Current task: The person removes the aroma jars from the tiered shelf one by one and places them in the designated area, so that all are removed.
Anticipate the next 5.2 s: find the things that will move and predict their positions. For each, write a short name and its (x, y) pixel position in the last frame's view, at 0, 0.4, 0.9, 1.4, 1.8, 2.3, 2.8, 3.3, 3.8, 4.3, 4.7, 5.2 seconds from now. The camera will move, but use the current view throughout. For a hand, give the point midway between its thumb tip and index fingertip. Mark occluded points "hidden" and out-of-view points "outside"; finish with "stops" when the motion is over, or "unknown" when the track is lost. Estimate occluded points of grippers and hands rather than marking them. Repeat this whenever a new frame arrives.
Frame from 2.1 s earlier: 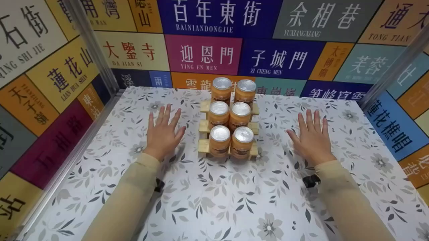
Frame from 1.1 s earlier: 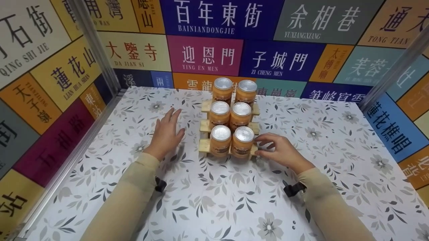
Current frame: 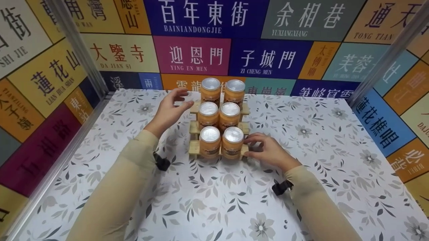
orange jar with silver lid: (210, 90) (210, 90) (211, 90) (210, 90) (211, 90) (198, 91) (180, 95) (171, 108) (175, 120) (175, 123) stops
left hand: (195, 93) (206, 85) (214, 85) (214, 83) (214, 84) (202, 83) (182, 83) (173, 96) (177, 109) (179, 113) (178, 110) (181, 94)

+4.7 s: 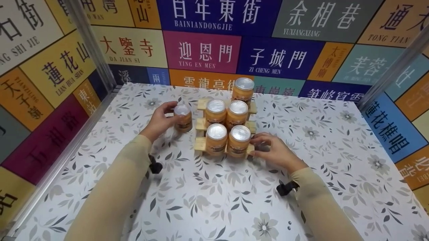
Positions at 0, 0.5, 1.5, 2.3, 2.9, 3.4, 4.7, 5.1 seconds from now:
orange jar with silver lid: (243, 90) (243, 90) (243, 90) (243, 90) (243, 90) (237, 89) (192, 90) (172, 92)
left hand: (185, 105) (189, 90) (228, 80) (244, 84) (246, 84) (240, 83) (194, 80) (174, 81)

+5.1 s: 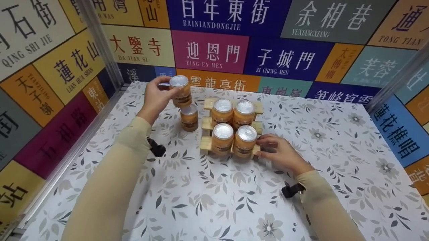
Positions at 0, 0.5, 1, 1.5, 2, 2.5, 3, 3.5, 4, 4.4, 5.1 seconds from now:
orange jar with silver lid: (180, 91) (168, 99) (170, 109) (169, 115) stops
left hand: (181, 80) (170, 89) (173, 100) (172, 106) (172, 102) (186, 93) (206, 96) (220, 102) (226, 104) (226, 105) (218, 104)

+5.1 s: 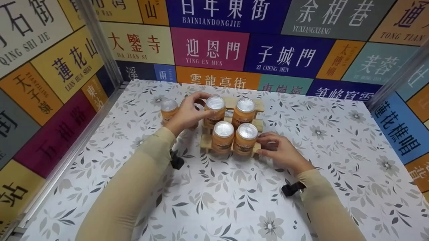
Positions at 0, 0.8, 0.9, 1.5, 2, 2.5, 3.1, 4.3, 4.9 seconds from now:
orange jar with silver lid: (214, 110) (190, 102) (185, 101) (154, 96) (146, 103) (149, 111) stops
left hand: (219, 102) (192, 91) (187, 90) (155, 85) (147, 92) (150, 101) (151, 103) (208, 95) (237, 99)

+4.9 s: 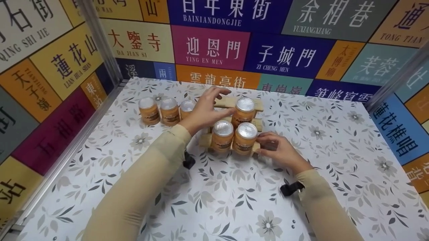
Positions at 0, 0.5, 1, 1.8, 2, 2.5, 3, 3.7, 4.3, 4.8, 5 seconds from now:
orange jar with silver lid: (244, 110) (244, 110) (244, 110) (243, 110) (241, 110) (234, 107) (227, 103) (204, 101) (187, 116) (185, 128) (185, 130)
left hand: (237, 98) (246, 103) (248, 104) (245, 104) (243, 104) (237, 100) (229, 93) (206, 91) (189, 106) (188, 118) (189, 120)

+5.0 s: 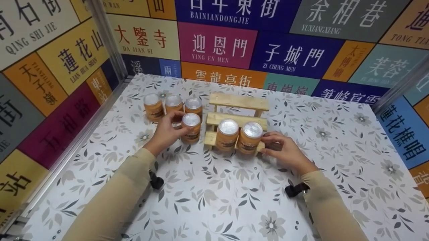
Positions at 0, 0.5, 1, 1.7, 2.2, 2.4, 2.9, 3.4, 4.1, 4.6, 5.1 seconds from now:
orange jar with silver lid: (227, 135) (227, 135) (227, 135) (227, 135) (227, 135) (227, 135) (227, 135) (227, 135) (216, 126) (192, 111) (166, 109)
left hand: (193, 118) (193, 118) (193, 110) (212, 112) (226, 116) (228, 119) (234, 125) (234, 126) (222, 115) (196, 101) (171, 98)

